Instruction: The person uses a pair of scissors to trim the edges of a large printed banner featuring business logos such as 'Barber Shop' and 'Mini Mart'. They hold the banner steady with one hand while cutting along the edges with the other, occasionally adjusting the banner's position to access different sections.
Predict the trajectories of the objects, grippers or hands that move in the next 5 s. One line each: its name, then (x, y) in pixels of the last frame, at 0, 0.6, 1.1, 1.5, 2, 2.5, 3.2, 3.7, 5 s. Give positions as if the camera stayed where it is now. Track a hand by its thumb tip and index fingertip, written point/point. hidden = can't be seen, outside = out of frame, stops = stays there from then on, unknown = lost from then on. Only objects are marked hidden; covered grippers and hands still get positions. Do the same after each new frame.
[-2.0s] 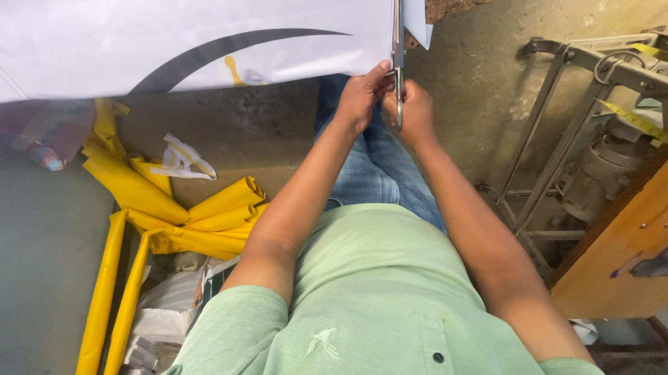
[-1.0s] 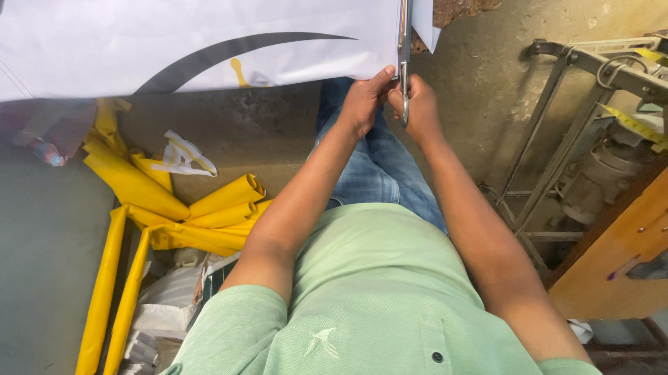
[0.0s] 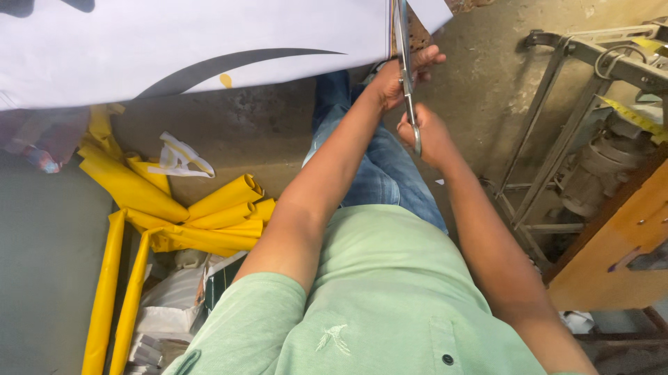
large metal scissors: (406, 73) (406, 69) (395, 61) (392, 50) (393, 44) (393, 42) (393, 12) outside outside
large white printed logo banner: (198, 44) (207, 45) (198, 45) (195, 40) (192, 38) (186, 30) (177, 19) (167, 7) outside
left hand: (445, 48)/(450, 46) (459, 36)/(457, 28) (409, 69)/(411, 71) (409, 69)/(402, 80) (400, 74)/(394, 88) (400, 73)/(395, 84) (397, 81)/(404, 71) (405, 77)/(398, 88) (413, 76)/(411, 75)
right hand: (403, 133)/(405, 130) (405, 128)/(406, 129) (385, 107)/(389, 111) (381, 95)/(388, 100) (386, 90)/(391, 94) (386, 90)/(385, 93) (387, 60)/(388, 65) (386, 29)/(389, 35) outside

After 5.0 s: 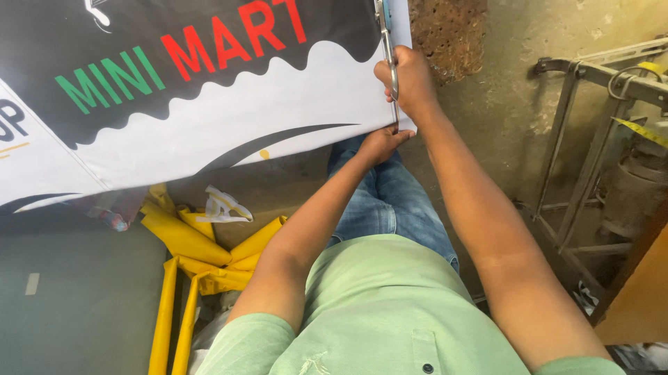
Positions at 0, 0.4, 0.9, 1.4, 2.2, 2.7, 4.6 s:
large metal scissors: (386, 33) (383, 12) (380, 3) outside outside outside outside
large white printed logo banner: (198, 83) (192, 79) (188, 74) (187, 72) (131, 45) outside hidden
left hand: (418, 135)/(417, 133) (418, 136)/(417, 129) (417, 137)/(414, 130) (417, 137)/(415, 132) (418, 145)/(410, 137) (361, 54)/(356, 30) unknown
right hand: (387, 81)/(393, 82) (379, 49)/(385, 53) (379, 49)/(389, 52) (379, 19)/(392, 21) (373, 17)/(380, 25) (368, 20)/(378, 29) unknown

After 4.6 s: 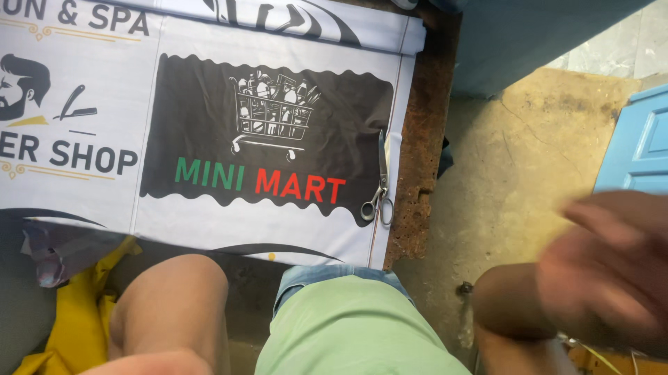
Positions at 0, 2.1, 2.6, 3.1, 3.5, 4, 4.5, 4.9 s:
large metal scissors: (381, 185) (381, 185) (381, 185) (381, 185) (384, 173) (393, 173) (393, 159) (392, 151)
large white printed logo banner: (193, 125) (193, 125) (193, 125) (193, 125) (244, 144) (292, 125) (313, 124) (320, 114)

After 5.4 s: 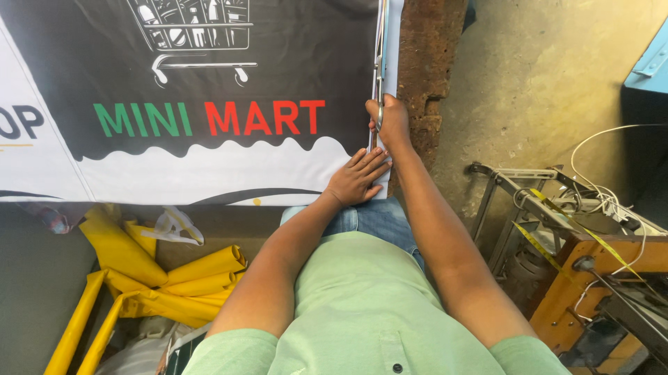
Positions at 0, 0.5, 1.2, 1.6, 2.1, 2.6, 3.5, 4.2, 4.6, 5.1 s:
large metal scissors: (380, 65) (386, 43) (393, 5) outside outside outside outside (423, 217) (339, 244) (279, 239)
large white printed logo banner: (188, 100) (193, 89) (196, 66) (200, 58) (201, 48) (196, 38) (84, 74) (76, 92) (75, 80) (59, 114)
left hand: (386, 192)/(394, 168) (387, 192)/(396, 168) (386, 190)/(396, 167) (387, 190)/(396, 167) (387, 189)/(397, 166) (388, 189)/(398, 166) (388, 192)/(397, 168) (200, 185)/(199, 178) (61, 209)/(59, 219) (27, 193)/(45, 196)
right hand: (368, 109)/(371, 120) (368, 89)/(371, 100) (370, 70)/(375, 81) (374, 53)/(380, 63) (377, 25)/(386, 35) (380, 22)/(386, 28) (377, 32)/(382, 50) (418, 197)/(414, 204) (358, 210)/(358, 207) (327, 186)/(330, 188)

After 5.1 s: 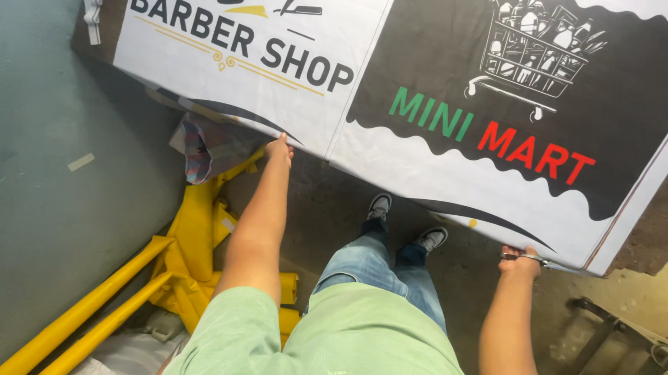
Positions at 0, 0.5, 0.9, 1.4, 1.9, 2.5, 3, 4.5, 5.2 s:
large metal scissors: (538, 260) (556, 258) (547, 262) (564, 267) (573, 274) (579, 277) outside outside outside
large white printed logo banner: (376, 89) (383, 91) (394, 72) (430, 30) (426, 11) (430, 20) (469, 75) (543, 301) (546, 313)
left hand: (286, 133)/(285, 142) (283, 133)/(283, 139) (275, 141)/(273, 146) (274, 135)/(272, 142) (243, 140)/(238, 149) (258, 162)/(250, 174) (368, 95)/(355, 111) (462, 291)/(460, 289) (456, 268)/(438, 268)
right hand: (539, 240)/(528, 245) (530, 246)/(526, 251) (520, 253)/(517, 258) (537, 257)/(530, 263) (546, 266)/(540, 275) (555, 274)/(546, 281) (666, 245)/(661, 246) outside outside

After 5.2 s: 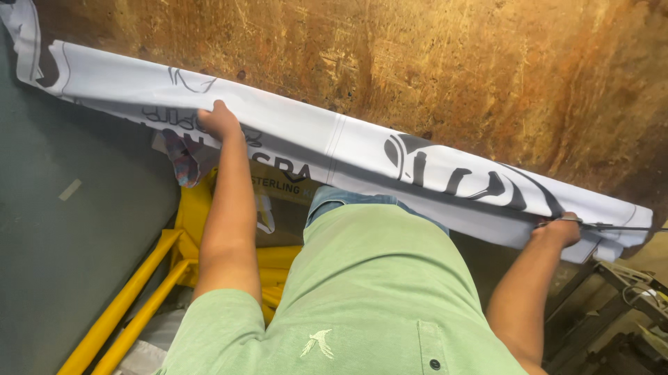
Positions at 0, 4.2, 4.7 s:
large white printed logo banner: (336, 146) (358, 105) hidden
left hand: (217, 109)/(207, 115) outside unknown

